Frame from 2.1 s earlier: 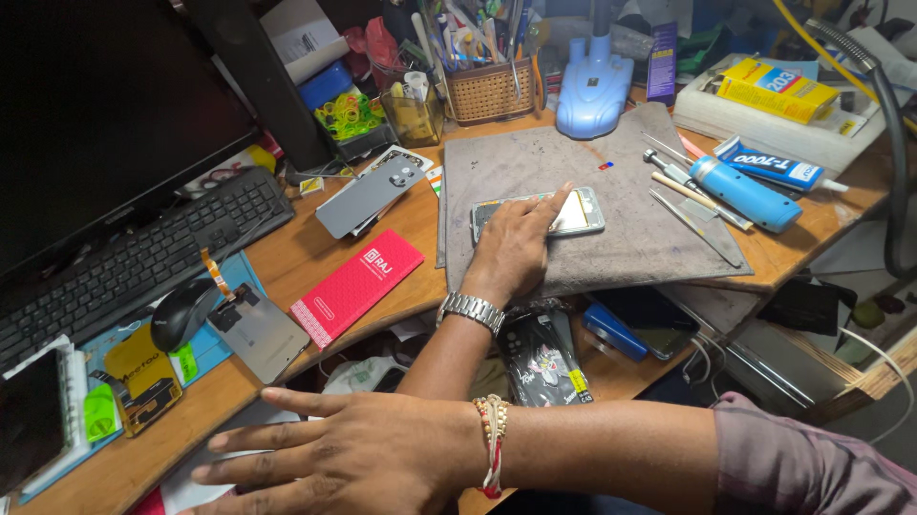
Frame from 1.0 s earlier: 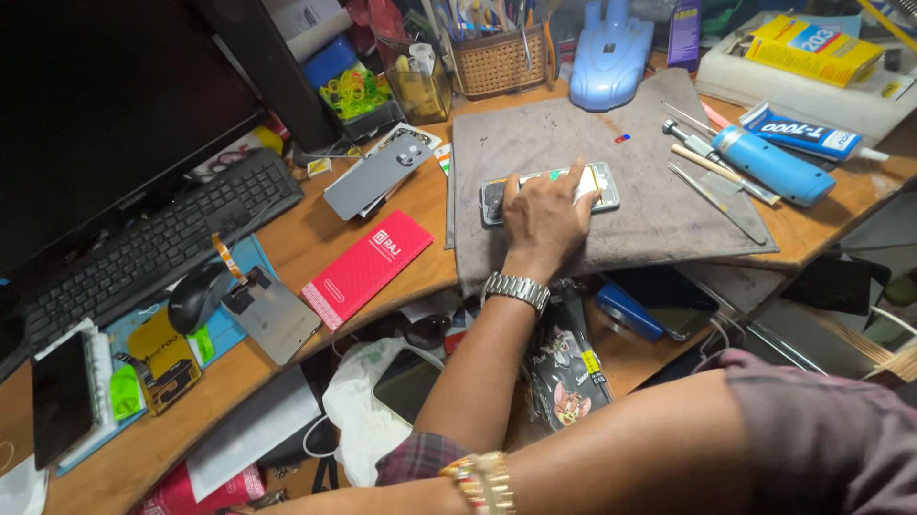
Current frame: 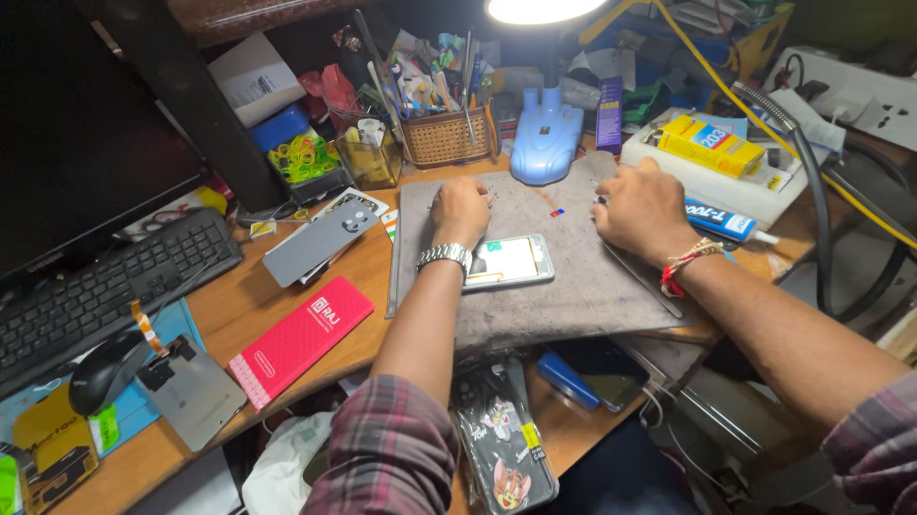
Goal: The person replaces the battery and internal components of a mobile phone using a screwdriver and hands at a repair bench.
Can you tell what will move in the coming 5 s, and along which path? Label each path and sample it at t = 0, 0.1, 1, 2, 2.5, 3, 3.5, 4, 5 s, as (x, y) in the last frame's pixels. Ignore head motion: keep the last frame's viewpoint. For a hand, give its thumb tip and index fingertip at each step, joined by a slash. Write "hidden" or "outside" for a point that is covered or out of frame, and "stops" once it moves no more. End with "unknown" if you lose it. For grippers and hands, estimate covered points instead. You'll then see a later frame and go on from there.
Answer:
small dark precision screwdriver: hidden hidden (605, 168) (566, 177) (558, 178) (550, 188) (542, 192) (537, 193) (525, 180)
left hand: (490, 199)/(486, 195) (495, 198)/(487, 196) (502, 207)/(493, 205) (541, 221)/(538, 224) (539, 223)/(539, 225) (555, 233)/(539, 233) (562, 244)/(536, 235) (510, 204)/(503, 207) (499, 186)/(495, 190)
right hand: (597, 213)/(603, 198) (602, 215)/(602, 204) (611, 141)/(616, 122) (569, 160)/(570, 143) (564, 162)/(563, 147) (553, 177)/(546, 161) (549, 186)/(538, 167) (542, 185)/(530, 162) (526, 185)/(522, 162)

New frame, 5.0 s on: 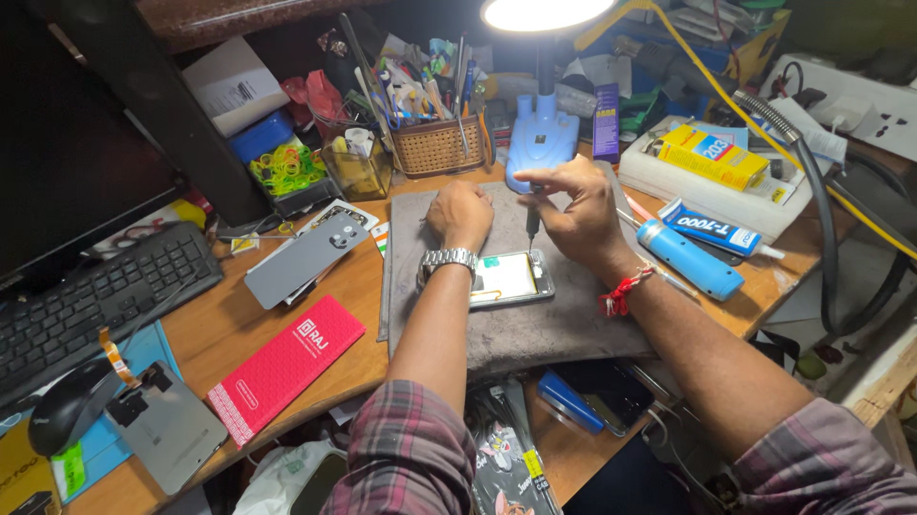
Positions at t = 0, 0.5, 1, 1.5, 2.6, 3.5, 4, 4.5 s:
small dark precision screwdriver: (533, 216) (535, 219) (533, 217) (539, 220) (547, 203) (546, 216) (544, 221) (544, 226)
left hand: (488, 197)/(485, 201) (491, 182)/(482, 194) (522, 244)/(517, 250) (521, 236)/(513, 244) (529, 242)/(522, 247) (563, 273)/(540, 255) (567, 273)/(539, 257) (467, 211)/(475, 247)
right hand: (520, 202)/(516, 178) (524, 200)/(517, 178) (546, 202)/(514, 178) (537, 201)/(523, 179) (557, 181)/(545, 161) (546, 195)/(531, 182) (541, 203)/(526, 186) (537, 209)/(526, 186)

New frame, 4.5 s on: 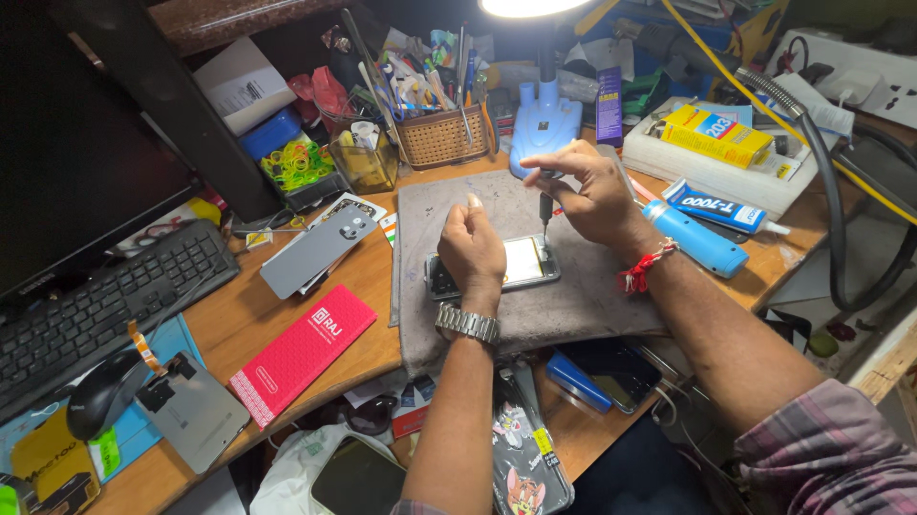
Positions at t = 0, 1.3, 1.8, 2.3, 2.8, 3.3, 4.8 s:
left hand: (472, 194)/(481, 229) (488, 175)/(486, 180) (522, 221)/(518, 225) (529, 232)/(522, 237) stops
right hand: (539, 189)/(527, 167) (555, 182)/(529, 164) (538, 187)/(525, 165) (544, 188)/(530, 167) (544, 187)/(528, 170) (551, 168)/(535, 149) (538, 178)/(523, 165)

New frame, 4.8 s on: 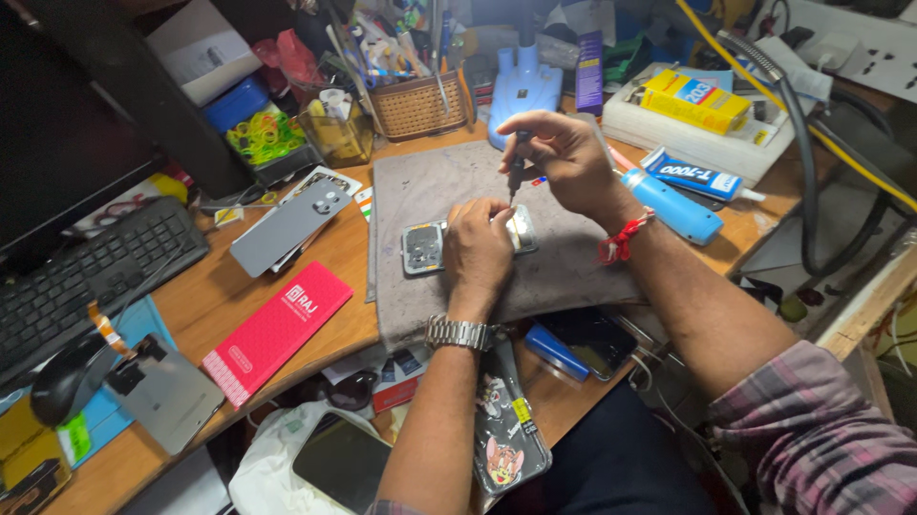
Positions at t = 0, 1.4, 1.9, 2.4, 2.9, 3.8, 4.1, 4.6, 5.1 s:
small dark precision screwdriver: (516, 170) (513, 185) (513, 185) (520, 184) (515, 183) (515, 184) (516, 184) (517, 183) (543, 143)
left hand: (510, 209)/(505, 213) (544, 232)/(510, 218) (449, 189)/(460, 218) (460, 187)/(457, 209) (451, 188)/(471, 214) (447, 176)/(438, 177) (458, 156)/(455, 148) (481, 164)/(473, 165) (483, 166)/(484, 170)
right hand: (516, 147)/(500, 134) (506, 172)/(492, 153) (502, 174)/(490, 148) (505, 172)/(497, 145) (505, 168)/(494, 146) (510, 169)/(487, 145) (507, 172)/(491, 152) (510, 172)/(495, 152) (548, 115)/(543, 93)

